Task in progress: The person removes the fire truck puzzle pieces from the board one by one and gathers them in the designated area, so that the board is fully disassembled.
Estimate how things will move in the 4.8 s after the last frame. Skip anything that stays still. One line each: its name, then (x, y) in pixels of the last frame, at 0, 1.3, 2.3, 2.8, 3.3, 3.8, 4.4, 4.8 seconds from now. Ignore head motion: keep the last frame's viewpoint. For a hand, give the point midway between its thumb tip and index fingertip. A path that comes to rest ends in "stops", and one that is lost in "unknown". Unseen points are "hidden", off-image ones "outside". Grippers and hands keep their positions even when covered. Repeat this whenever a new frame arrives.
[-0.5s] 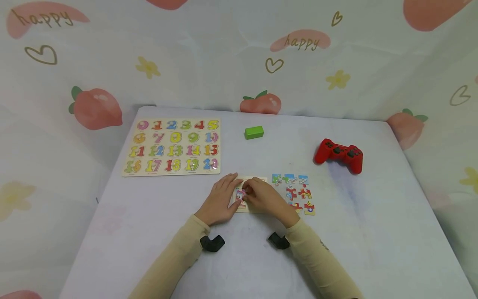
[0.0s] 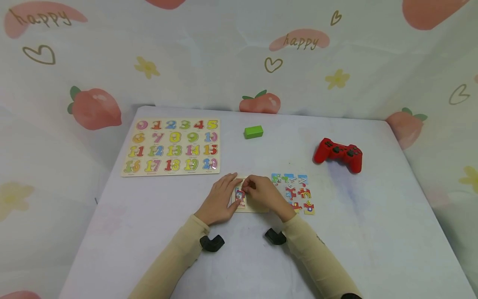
white and pink fire truck puzzle piece: (240, 193) (276, 189) stops
right hand: (242, 190) (278, 185) (278, 194) (280, 195) (282, 182) (250, 198) (240, 202) (243, 200)

